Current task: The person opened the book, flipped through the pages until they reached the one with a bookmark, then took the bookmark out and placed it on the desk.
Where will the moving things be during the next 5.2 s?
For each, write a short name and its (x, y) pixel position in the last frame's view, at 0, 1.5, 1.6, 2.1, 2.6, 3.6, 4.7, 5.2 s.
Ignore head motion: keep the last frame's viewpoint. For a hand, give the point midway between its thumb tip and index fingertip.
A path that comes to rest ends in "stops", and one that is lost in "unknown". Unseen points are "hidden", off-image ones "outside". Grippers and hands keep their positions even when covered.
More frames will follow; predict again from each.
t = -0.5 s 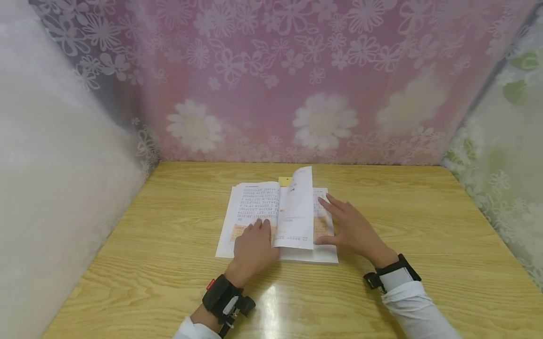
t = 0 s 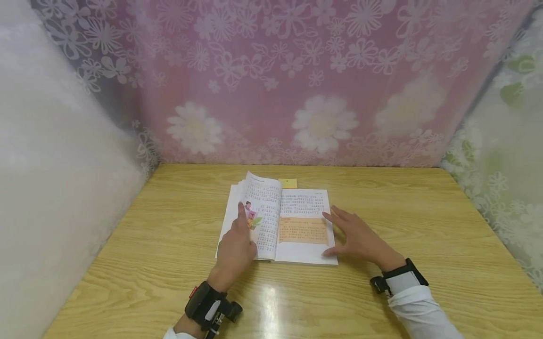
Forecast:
left hand: (249, 222) (269, 234) (271, 233) (285, 242) (282, 238) (255, 225) (268, 234) (283, 240)

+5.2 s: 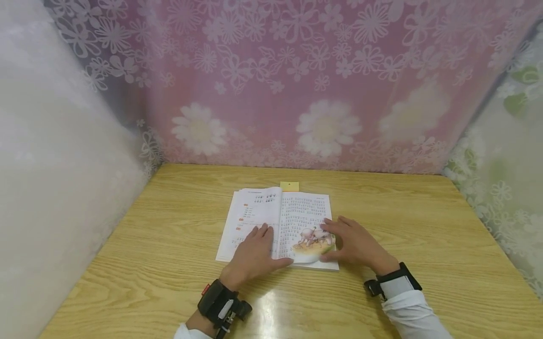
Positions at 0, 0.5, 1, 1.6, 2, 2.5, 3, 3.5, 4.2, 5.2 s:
left hand: (285, 243) (288, 245) (281, 239) (266, 229) (252, 227) (252, 229) (265, 237) (286, 240) (288, 241) (260, 228)
right hand: (325, 241) (324, 235) (324, 226) (330, 234) (331, 239) (331, 242) unknown

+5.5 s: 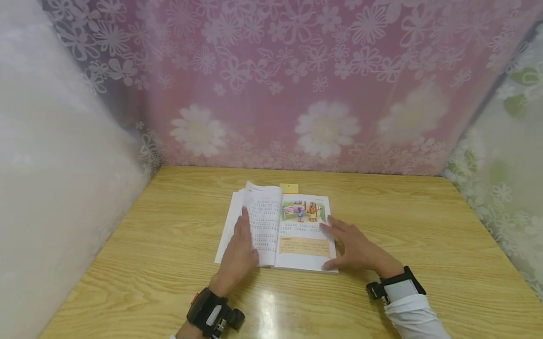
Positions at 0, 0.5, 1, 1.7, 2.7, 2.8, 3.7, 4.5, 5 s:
left hand: (252, 228) (257, 230) (268, 238) (286, 242) (254, 231) (250, 230) (265, 238) (290, 243) (279, 234)
right hand: (325, 244) (325, 244) (325, 246) (321, 237) (325, 241) (326, 243) (325, 244) (323, 238) (326, 230)

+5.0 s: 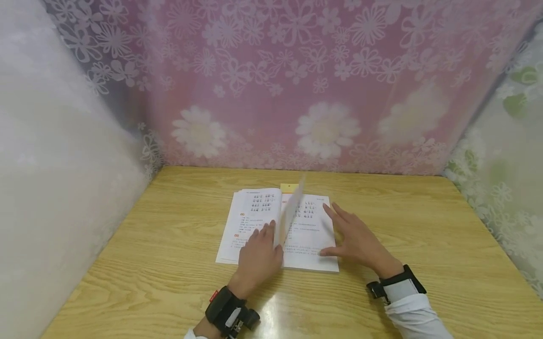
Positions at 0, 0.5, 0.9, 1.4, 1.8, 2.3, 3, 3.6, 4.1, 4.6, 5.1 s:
left hand: (279, 233) (257, 229) (252, 230) (269, 233) (277, 239) (290, 246) (285, 241) (273, 230) (254, 227) (254, 229) (274, 236)
right hand: (326, 230) (327, 241) unknown

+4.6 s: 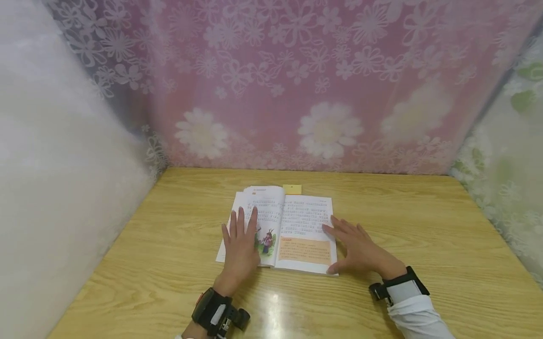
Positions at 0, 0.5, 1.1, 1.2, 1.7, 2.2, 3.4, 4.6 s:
left hand: (256, 230) (276, 236) (292, 245) (292, 245) (287, 238) (271, 227) (252, 228) (288, 240)
right hand: (328, 247) (327, 248) (326, 243) (326, 242) (325, 230) (327, 241) (329, 246) (326, 239)

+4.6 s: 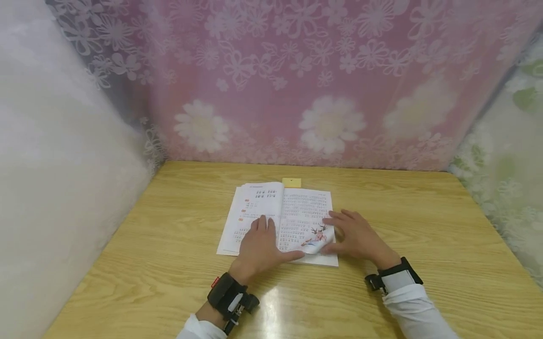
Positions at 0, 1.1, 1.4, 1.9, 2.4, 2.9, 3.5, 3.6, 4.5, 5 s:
left hand: (289, 236) (261, 221) (254, 222) (262, 228) (284, 238) (292, 239) (277, 225) (272, 222) (269, 224) (284, 233)

